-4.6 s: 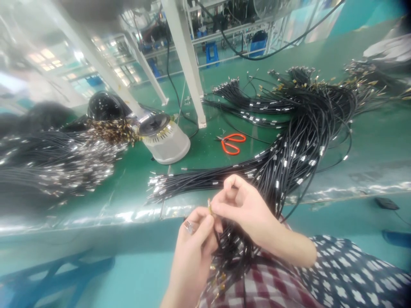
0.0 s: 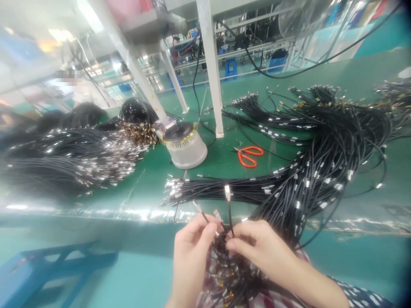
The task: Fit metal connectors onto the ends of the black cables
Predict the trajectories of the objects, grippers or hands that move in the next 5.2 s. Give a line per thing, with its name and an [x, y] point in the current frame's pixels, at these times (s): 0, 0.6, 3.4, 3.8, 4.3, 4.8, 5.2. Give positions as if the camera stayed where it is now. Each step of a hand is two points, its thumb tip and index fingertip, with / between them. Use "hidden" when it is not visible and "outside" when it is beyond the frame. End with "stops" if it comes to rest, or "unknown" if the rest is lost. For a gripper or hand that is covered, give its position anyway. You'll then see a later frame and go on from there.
bunch of black cables with metal connectors: [223, 229] [223, 227] hidden hidden hidden [213, 214] [222, 222]
small piece of yellow tape: hidden hidden hidden [194, 130] [205, 127] [234, 194] [231, 206]
left hand: [216, 223]/[218, 226] [226, 219]/[241, 217] unknown
right hand: [226, 242]/[235, 258] [229, 238]/[240, 258] [195, 119]/[196, 118] [193, 125]/[196, 124] [200, 131]/[203, 130] [236, 194]/[235, 196] [234, 210]/[237, 217]

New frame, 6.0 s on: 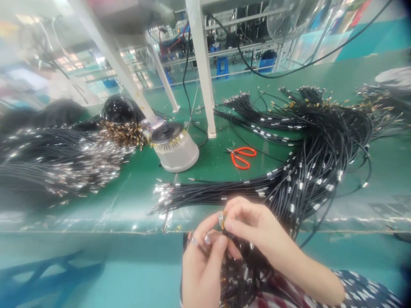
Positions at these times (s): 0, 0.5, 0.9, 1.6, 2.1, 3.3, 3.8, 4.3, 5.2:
left hand: [221, 233]/[219, 217] [219, 224]/[219, 223] [223, 229]/[217, 226] [223, 226]/[225, 236] [229, 235]/[230, 244] [247, 246]/[238, 238] [229, 232]/[229, 238] [225, 232]/[224, 237] [224, 234]/[222, 242]
right hand: [223, 221]/[231, 233] [218, 224]/[229, 234] [222, 221]/[229, 235] [220, 219]/[226, 231] [217, 232]/[222, 235] [208, 248]/[213, 245] [226, 216]/[232, 218] [226, 225]/[231, 210] [221, 227]/[238, 217]

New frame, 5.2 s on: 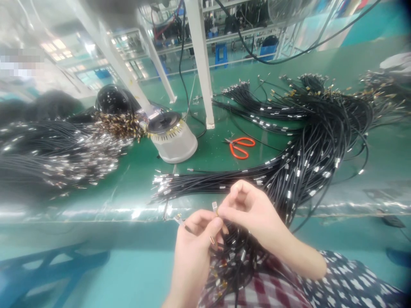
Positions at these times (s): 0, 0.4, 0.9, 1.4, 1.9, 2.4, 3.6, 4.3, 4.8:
bunch of black cables with metal connectors: [212, 229] [212, 228] [210, 227] [206, 228] [208, 227] [210, 226] [211, 235] [200, 223] [201, 221]
left hand: [222, 219]/[220, 227] [218, 214]/[219, 228] [227, 223]/[216, 227] [219, 218]/[211, 227] [218, 217]/[215, 225] [220, 214]/[218, 220] [236, 230]/[247, 235] [203, 211]/[212, 220] unknown
right hand: [218, 212]/[235, 203] [218, 212]/[232, 206] [217, 214]/[232, 208] [222, 200]/[226, 197] [215, 206]/[230, 197] [215, 205]/[234, 202] [211, 206]/[210, 206] [191, 134]/[191, 138] [182, 118]/[185, 118]

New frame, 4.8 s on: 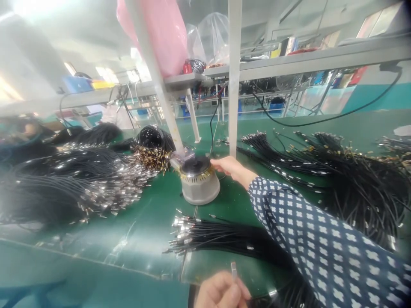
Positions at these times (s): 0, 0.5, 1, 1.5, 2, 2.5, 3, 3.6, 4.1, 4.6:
bunch of black cables with metal connectors: [235, 295] [234, 292] outside outside outside outside outside outside outside outside
small piece of yellow tape: [211, 165] [213, 169] [251, 285] [252, 298] [251, 299] [250, 295] [248, 293] [249, 298] [247, 294] [244, 290]
right hand: [212, 161]/[213, 161] [214, 170]/[214, 174] [252, 288]/[261, 295] [254, 295]/[265, 307] [253, 293]/[261, 304] [257, 281]/[263, 305] [254, 291]/[261, 307] [250, 299]/[257, 303] outside/[252, 306] [247, 269]/[246, 280]

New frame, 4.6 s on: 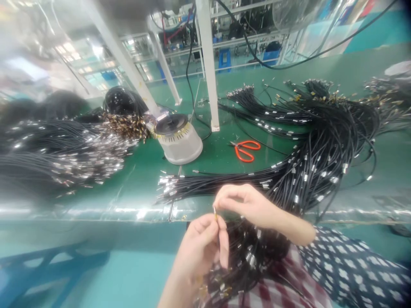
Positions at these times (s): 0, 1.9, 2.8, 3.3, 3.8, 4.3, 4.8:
bunch of black cables with metal connectors: [217, 231] [187, 242] hidden hidden hidden hidden hidden
bunch of black cables with metal connectors: hidden [202, 188] [203, 207] [214, 211] [214, 214] [210, 215] [209, 218]
left hand: [221, 220]/[225, 232] [188, 230]/[195, 241] [192, 183]/[207, 180] [233, 211]/[251, 224] [233, 214]/[246, 230] [227, 212]/[243, 229] [231, 211]/[242, 221]
right hand: [218, 203]/[217, 211] [220, 177]/[218, 180] [239, 219]/[231, 213] [234, 182]/[228, 191] [235, 178]/[247, 188] [239, 176]/[236, 190] [244, 221]/[252, 226]

